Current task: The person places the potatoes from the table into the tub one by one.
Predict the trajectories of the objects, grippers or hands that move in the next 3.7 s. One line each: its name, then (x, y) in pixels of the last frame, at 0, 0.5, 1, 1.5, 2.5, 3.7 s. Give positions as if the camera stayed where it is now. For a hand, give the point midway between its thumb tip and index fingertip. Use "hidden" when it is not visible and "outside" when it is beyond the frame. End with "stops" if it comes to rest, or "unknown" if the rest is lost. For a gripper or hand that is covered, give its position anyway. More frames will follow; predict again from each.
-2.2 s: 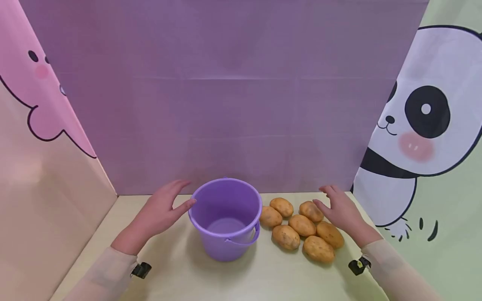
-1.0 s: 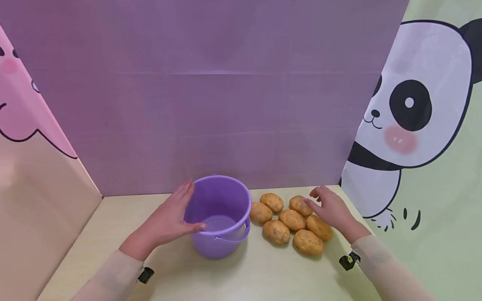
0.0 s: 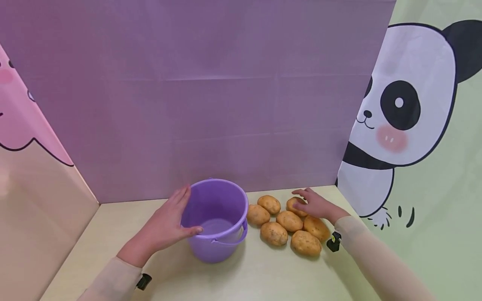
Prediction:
small yellow-brown potato: (297, 207) (297, 207) (297, 206) (299, 199) (292, 186) (270, 178)
right hand: (284, 198) (284, 199) (283, 200) (285, 194) (278, 181) (256, 174)

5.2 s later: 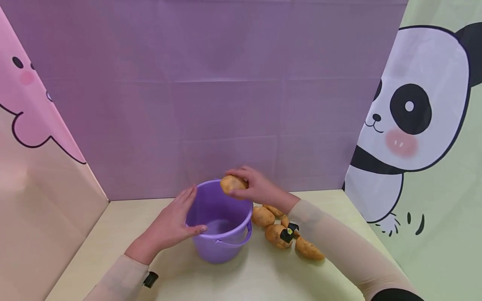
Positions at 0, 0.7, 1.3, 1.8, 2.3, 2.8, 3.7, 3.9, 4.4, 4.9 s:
small yellow-brown potato: (233, 186) (222, 193) (217, 196) (217, 198) (218, 228) stops
right hand: (221, 183) (209, 189) (206, 193) (206, 195) (209, 194) (229, 188) (275, 202) (285, 207) (298, 214) (304, 219)

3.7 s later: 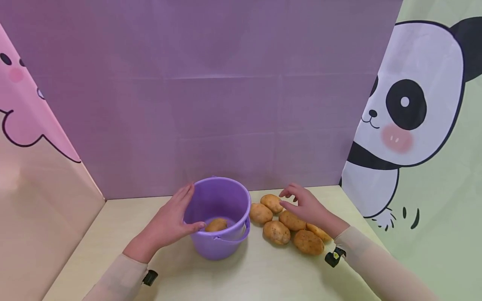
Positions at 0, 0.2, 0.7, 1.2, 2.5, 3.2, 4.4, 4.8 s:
oval yellow-brown potato: (319, 230) (319, 230) (319, 230) (319, 230) (318, 226) (318, 223) (308, 202) (300, 195)
right hand: (272, 199) (282, 204) (296, 210) (301, 215) (302, 217) (303, 215) (292, 198) (284, 192)

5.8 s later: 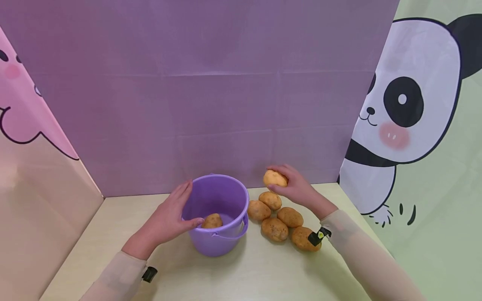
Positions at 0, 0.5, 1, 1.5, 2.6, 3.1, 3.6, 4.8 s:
oval yellow-brown potato: (275, 180) (261, 176) (243, 176) (231, 181) (223, 213) stops
right hand: (260, 178) (246, 174) (229, 176) (218, 180) (213, 187) (216, 185) (237, 186) (281, 216)

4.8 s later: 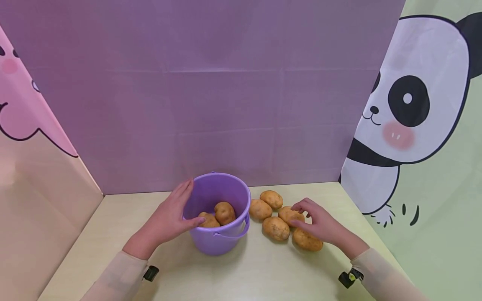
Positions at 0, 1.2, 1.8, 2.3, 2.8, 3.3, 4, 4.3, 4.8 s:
large yellow-brown potato: (307, 239) (307, 239) (307, 239) (307, 238) (307, 236) (302, 224) (293, 211) (290, 206) (281, 199)
right hand: (283, 215) (292, 230) (293, 235) (292, 236) (292, 233) (288, 223) (280, 211) (276, 207) (269, 199)

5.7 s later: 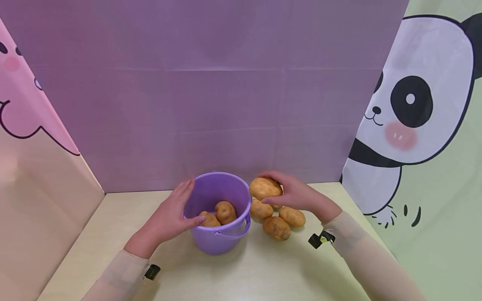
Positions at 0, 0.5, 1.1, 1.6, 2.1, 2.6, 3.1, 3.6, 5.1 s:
large yellow-brown potato: (266, 189) (254, 187) (238, 189) (228, 193) (219, 196) (212, 199) (209, 202) (207, 204) (206, 220)
right hand: (252, 189) (241, 187) (226, 190) (216, 194) (209, 197) (202, 200) (199, 201) (197, 202) (252, 192)

